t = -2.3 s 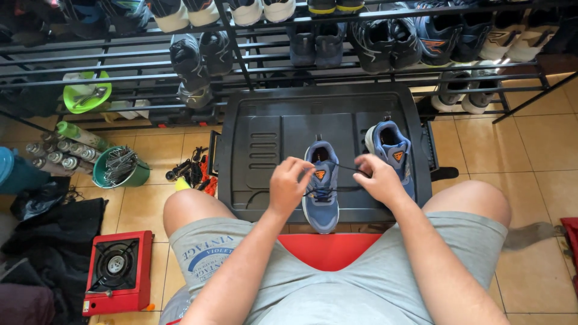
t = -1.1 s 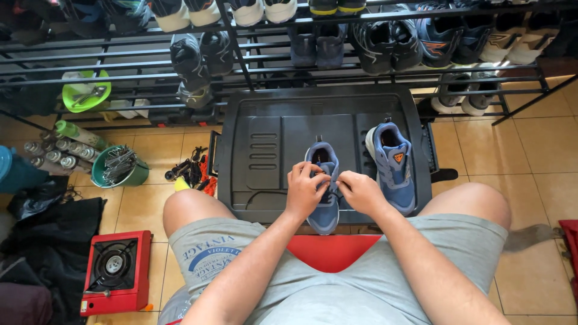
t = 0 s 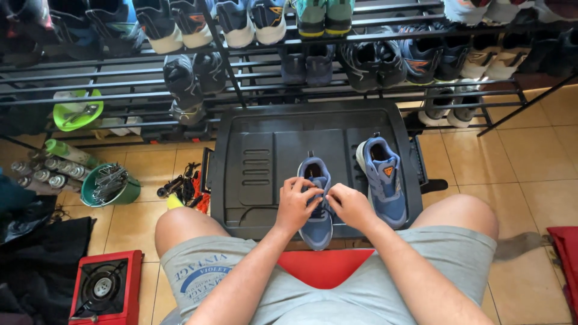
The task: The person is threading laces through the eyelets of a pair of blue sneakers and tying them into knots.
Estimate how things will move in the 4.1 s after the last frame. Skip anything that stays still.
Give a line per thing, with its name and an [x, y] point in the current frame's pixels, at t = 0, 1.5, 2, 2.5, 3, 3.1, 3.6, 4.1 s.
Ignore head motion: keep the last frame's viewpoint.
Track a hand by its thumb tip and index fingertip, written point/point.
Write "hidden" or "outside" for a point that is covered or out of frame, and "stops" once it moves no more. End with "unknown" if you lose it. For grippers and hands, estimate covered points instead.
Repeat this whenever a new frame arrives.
black shoelace: [322, 205] [316, 207] [322, 204] [318, 204] [318, 205] [323, 199] [315, 208] [300, 198]
left hand: [320, 199]/[320, 194] [309, 189]/[310, 183] [321, 193]/[315, 193] [310, 182]/[307, 190] [311, 193]/[298, 198] [314, 209]/[301, 202] [311, 199]/[309, 207] [251, 163]/[257, 161]
right hand: [328, 198]/[331, 199] [331, 195]/[324, 188] [331, 196]/[325, 191] [329, 196]/[326, 194] [334, 184]/[334, 184] [355, 170]/[353, 172] [328, 192]/[327, 178] [316, 208]/[318, 210]

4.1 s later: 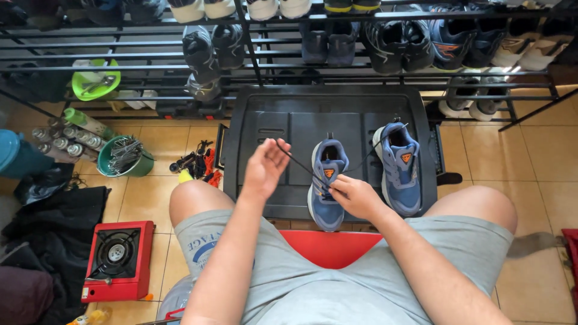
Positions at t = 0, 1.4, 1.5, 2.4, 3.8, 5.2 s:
black shoelace: [316, 179] [324, 190] [324, 189] [324, 190] [322, 191] [339, 175]
left hand: [269, 140]/[275, 139] [318, 182]/[318, 179] [319, 181]/[319, 180] [314, 181]/[313, 181] [320, 183]/[315, 177] [308, 177]/[315, 177]
right hand: [330, 190]/[332, 192] [328, 182]/[329, 176] [328, 181]/[328, 179] [329, 182]/[330, 178] [328, 184]/[325, 180] [406, 150]/[403, 150]

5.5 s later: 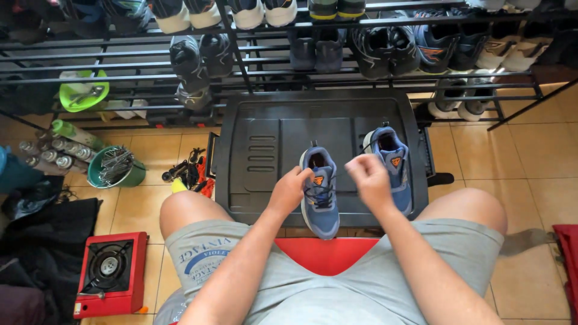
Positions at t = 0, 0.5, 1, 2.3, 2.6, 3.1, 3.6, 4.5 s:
left hand: [303, 181]/[311, 181] [305, 186]/[311, 184] [302, 185]/[308, 183] [268, 162]/[273, 171] [268, 177]/[258, 171] [314, 188]/[314, 182] [313, 179]/[308, 179] [290, 169]/[290, 178]
right hand: [347, 164]/[351, 163] [322, 190]/[324, 190] [342, 187]/[343, 187] [349, 173]/[354, 178] [362, 172]/[365, 172] [330, 188]/[328, 179] [331, 179]/[330, 180] [356, 168]/[351, 164]

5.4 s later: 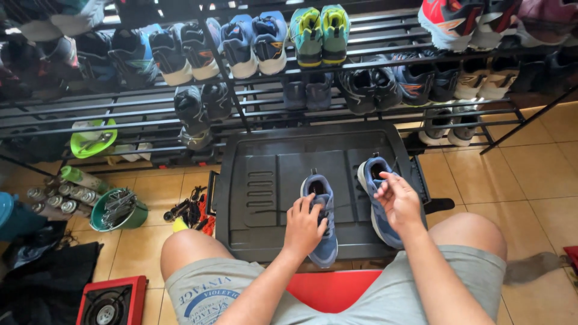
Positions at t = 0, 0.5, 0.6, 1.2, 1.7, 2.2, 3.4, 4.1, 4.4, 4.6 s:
blue sneaker: [321, 219] [320, 220] [321, 221] [322, 238] stops
black shoelace: [332, 222] [336, 223] [338, 226] [336, 237] [331, 243] [325, 238] [327, 239] [322, 235] stops
left hand: [325, 220]/[320, 208] [337, 230]/[318, 212] [338, 230]/[319, 214] [337, 243]/[314, 219] [342, 234]/[331, 217] [329, 219]/[329, 214] [331, 220]/[330, 217] [313, 200]/[314, 204] [273, 189]/[277, 186] [305, 201]/[302, 202]
right hand: [390, 174]/[382, 174] [356, 191]/[350, 190] [352, 194]/[347, 195] [344, 203]/[341, 209] [367, 207]/[362, 211] [343, 218]/[341, 216] [340, 217]/[342, 218] [337, 216]/[333, 210] stops

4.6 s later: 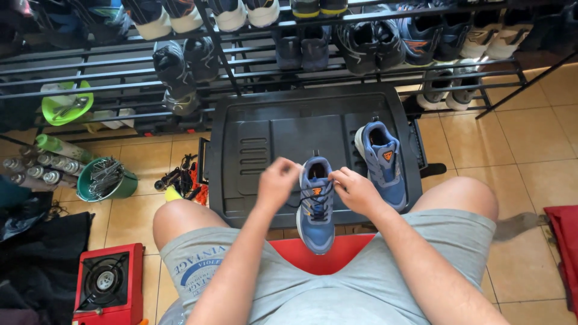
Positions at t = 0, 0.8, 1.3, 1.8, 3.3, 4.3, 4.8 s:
blue sneaker: [316, 204] [317, 207] [317, 205] [314, 208] [313, 205] [315, 173] [307, 191]
black shoelace: [315, 203] [318, 201] [319, 203] [307, 204] [304, 205] [305, 197] [306, 193]
left hand: [301, 168]/[297, 170] [318, 173]/[323, 169] [313, 201]/[305, 202] [282, 172]/[291, 175] [262, 164]/[272, 160] [296, 183]/[301, 179] [293, 172]/[293, 182]
right hand: [335, 185]/[329, 179] [328, 192]/[326, 192] [361, 159]/[383, 137] [310, 195]/[305, 193] [308, 207]/[320, 208] [321, 180]/[311, 172] [313, 183]/[304, 178]

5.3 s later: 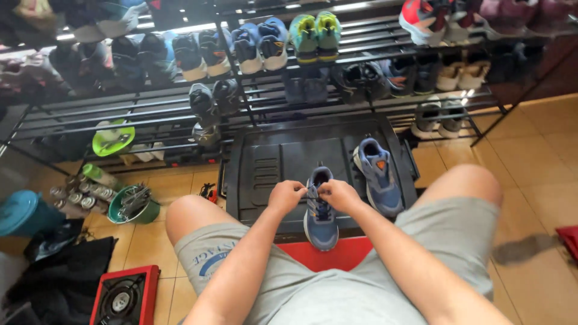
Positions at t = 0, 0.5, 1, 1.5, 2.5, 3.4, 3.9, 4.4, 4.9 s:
blue sneaker: [321, 209] [330, 228] [331, 234] [329, 231] [329, 236] [322, 235] stops
black shoelace: [321, 208] [328, 227] [331, 233] [328, 230] [327, 234] stops
left hand: [305, 190]/[305, 191] [308, 208]/[308, 207] [322, 200]/[322, 201] [313, 207]/[312, 207] [316, 215]/[314, 217] [311, 214]/[308, 212] [321, 217]/[316, 211] [324, 234]/[318, 213] [322, 228]/[319, 211]
right hand: [321, 196]/[320, 194] [329, 210]/[328, 207] [328, 218]/[328, 212] [326, 217]/[326, 212] [324, 216]/[324, 212] [319, 217]/[318, 214] [343, 191]/[340, 192] [328, 211]/[334, 200] [323, 229]/[329, 237]

